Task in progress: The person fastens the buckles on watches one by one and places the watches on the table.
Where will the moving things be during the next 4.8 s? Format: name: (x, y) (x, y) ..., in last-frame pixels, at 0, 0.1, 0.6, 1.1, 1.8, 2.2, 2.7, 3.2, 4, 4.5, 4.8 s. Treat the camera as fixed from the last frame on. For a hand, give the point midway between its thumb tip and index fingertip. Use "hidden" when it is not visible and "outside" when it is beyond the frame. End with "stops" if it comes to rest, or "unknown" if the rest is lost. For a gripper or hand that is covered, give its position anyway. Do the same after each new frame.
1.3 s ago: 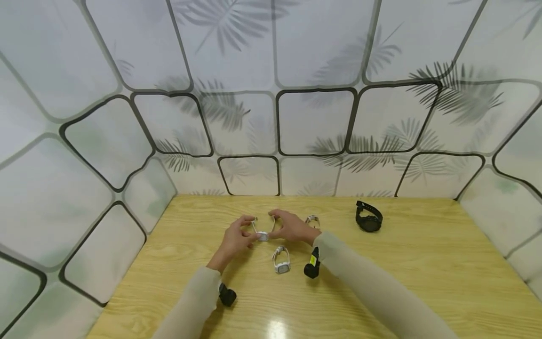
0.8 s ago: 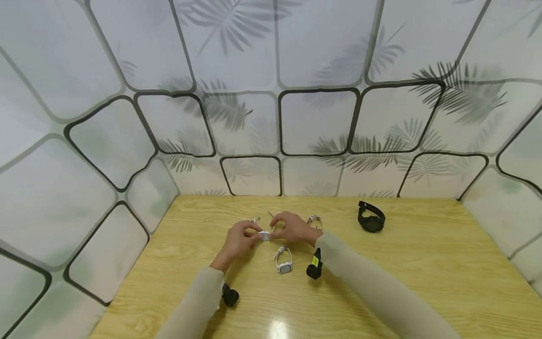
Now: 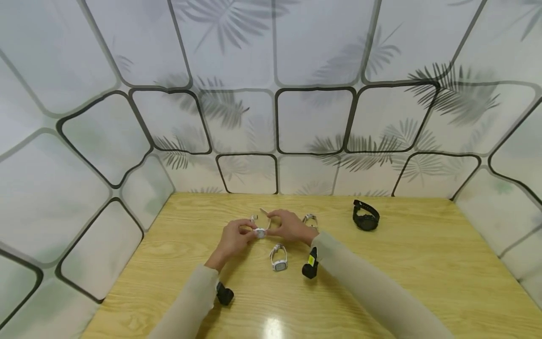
white watch: (261, 228) (261, 227) (263, 224) (265, 223) (269, 225) (269, 226) (271, 229) (270, 230) (269, 228) (270, 230) (272, 232)
left hand: (258, 232) (259, 231) (262, 225) (261, 222) (262, 222) (262, 221) (259, 217) (258, 216) (257, 209) (263, 214) (265, 215)
right hand: (265, 223) (266, 222) (267, 221) (269, 218) (273, 211) (274, 210) (275, 211) (273, 214) (273, 216) stops

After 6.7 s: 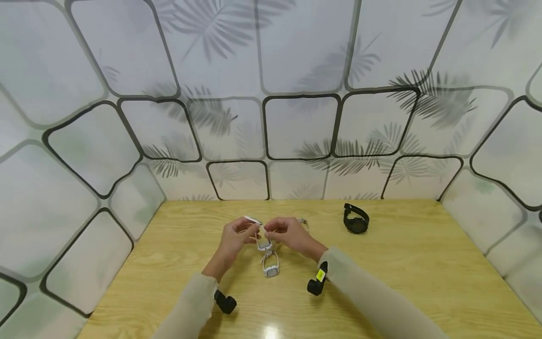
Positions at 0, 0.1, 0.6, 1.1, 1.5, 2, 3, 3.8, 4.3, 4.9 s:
right hand: (264, 231) (263, 232) (264, 232) (265, 226) (261, 216) (253, 221) (261, 217) stops

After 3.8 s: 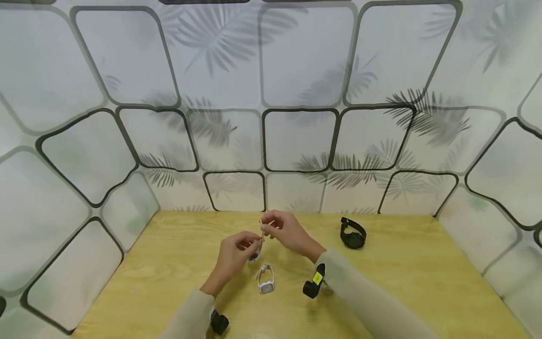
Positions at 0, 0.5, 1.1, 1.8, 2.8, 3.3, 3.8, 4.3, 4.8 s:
right hand: (260, 225) (260, 226) (260, 227) (260, 229) (260, 238) (262, 233) stops

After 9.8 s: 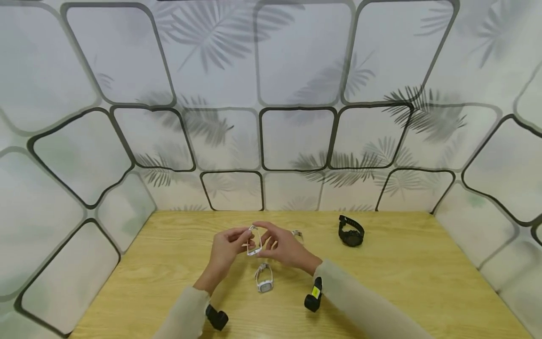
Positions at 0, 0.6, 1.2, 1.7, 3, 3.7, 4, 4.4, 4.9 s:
white watch: (254, 242) (256, 238) (252, 239) (248, 240) (242, 242) stops
left hand: (251, 230) (254, 238) (250, 239) (246, 238) (239, 240) (238, 239) (235, 233) (230, 224) (226, 220)
right hand: (254, 238) (256, 235) (253, 237) (248, 236) (242, 238) (243, 236) (245, 230) (255, 219) (287, 212)

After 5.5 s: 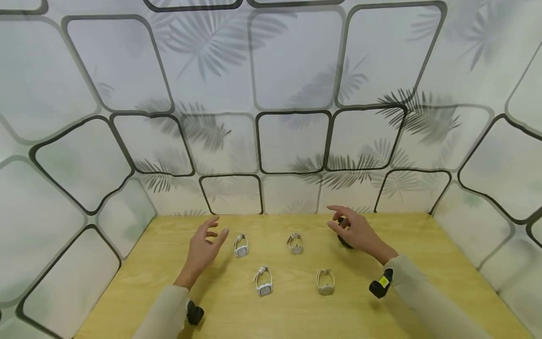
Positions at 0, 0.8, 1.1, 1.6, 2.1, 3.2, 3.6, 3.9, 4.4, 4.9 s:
black watch: (344, 234) (344, 234) (344, 234) (344, 234) (344, 234) (344, 236) (344, 235) (341, 230) (336, 225) (335, 225)
left hand: (224, 222) (252, 217) (273, 215) (308, 222) (328, 226) (339, 235) (338, 233) (335, 229) (329, 223) (326, 223)
right hand: (327, 215) (352, 217) (358, 220) (358, 227) (355, 231) (349, 236) (348, 235) (346, 230) (341, 226) (342, 224)

